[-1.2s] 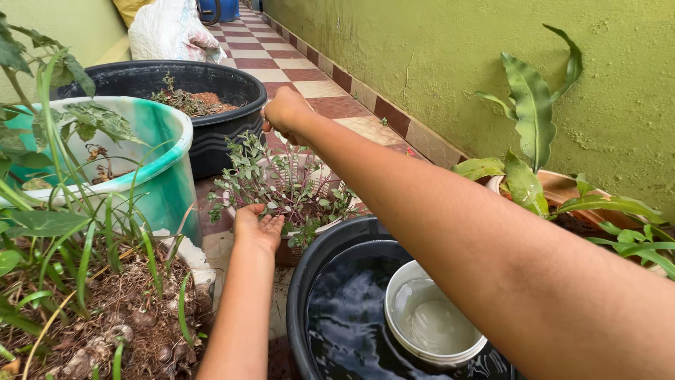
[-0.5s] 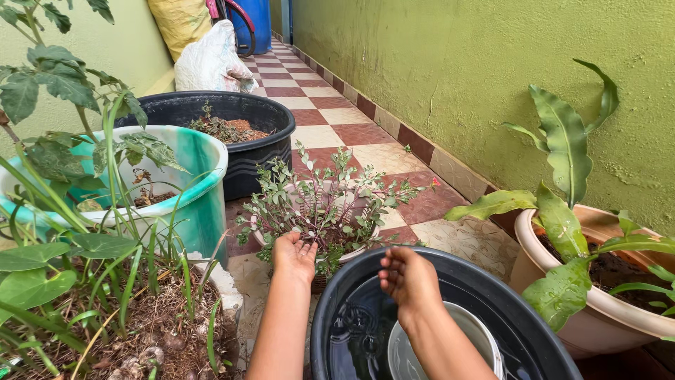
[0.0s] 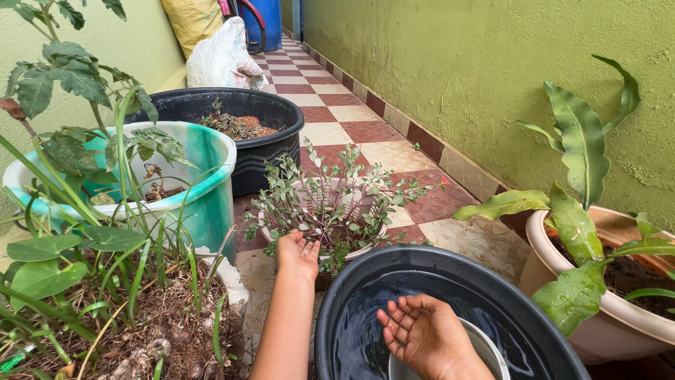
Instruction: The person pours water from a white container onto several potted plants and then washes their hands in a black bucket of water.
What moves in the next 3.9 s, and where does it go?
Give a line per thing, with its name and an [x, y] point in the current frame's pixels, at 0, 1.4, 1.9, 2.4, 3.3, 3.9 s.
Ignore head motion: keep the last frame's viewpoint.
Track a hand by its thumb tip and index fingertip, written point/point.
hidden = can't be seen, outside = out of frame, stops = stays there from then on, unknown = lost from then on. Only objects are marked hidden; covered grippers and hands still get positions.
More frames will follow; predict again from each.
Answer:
white plastic container: [454, 357] [460, 341] stops
right hand: [408, 299]/[400, 301] [320, 145]/[308, 147] [320, 118]/[313, 117] [364, 235]/[355, 231] [372, 203]/[365, 197] [343, 102]/[335, 103]

